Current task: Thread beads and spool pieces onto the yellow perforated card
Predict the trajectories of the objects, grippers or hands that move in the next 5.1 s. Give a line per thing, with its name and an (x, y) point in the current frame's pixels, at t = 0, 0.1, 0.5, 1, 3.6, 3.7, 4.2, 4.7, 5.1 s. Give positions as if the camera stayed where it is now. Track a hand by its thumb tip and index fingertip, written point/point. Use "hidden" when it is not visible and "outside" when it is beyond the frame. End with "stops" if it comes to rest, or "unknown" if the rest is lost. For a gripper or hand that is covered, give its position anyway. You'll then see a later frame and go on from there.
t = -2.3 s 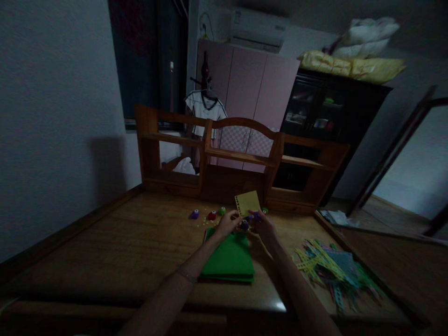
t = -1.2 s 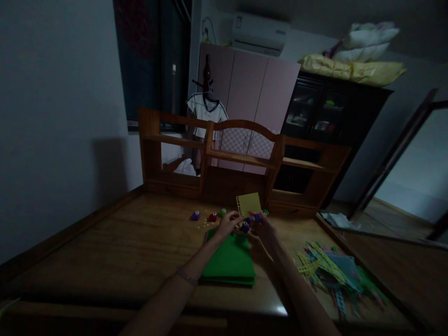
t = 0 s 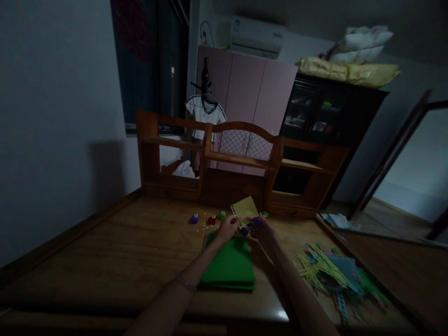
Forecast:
purple craft punch: (257, 221) (257, 221) (259, 224) (247, 228) (244, 226) stops
left hand: (243, 218)/(244, 218) (243, 218)/(244, 220) (239, 214)/(239, 221) (242, 215)/(245, 219) (245, 218)/(246, 224) (245, 218)/(247, 225) (247, 219)/(248, 225) (246, 219)/(247, 226) (245, 218)/(243, 228)
right hand: (260, 216)/(251, 218) (260, 216)/(251, 219) (261, 214)/(256, 224) (249, 222)/(247, 231) stops

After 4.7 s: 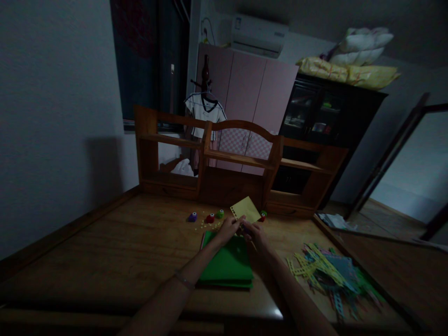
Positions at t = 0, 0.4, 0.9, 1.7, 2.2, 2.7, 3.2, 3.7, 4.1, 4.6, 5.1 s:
yellow perforated card: (246, 210) (245, 209) (236, 205) (239, 207) (239, 207) (242, 209) stops
purple craft punch: (242, 227) (241, 227) (247, 223) (254, 221) (257, 220) (250, 224) stops
left hand: (245, 218)/(245, 225) (243, 217)/(241, 227) (236, 211)/(235, 222) (239, 213)/(238, 221) (239, 212)/(239, 219) (241, 216)/(239, 220) (242, 218)/(241, 216) stops
right hand: (246, 222)/(245, 231) (246, 221)/(244, 231) (252, 217)/(246, 228) (260, 213)/(251, 223) (261, 212)/(254, 219) (253, 217)/(247, 223) (257, 215)/(249, 216) stops

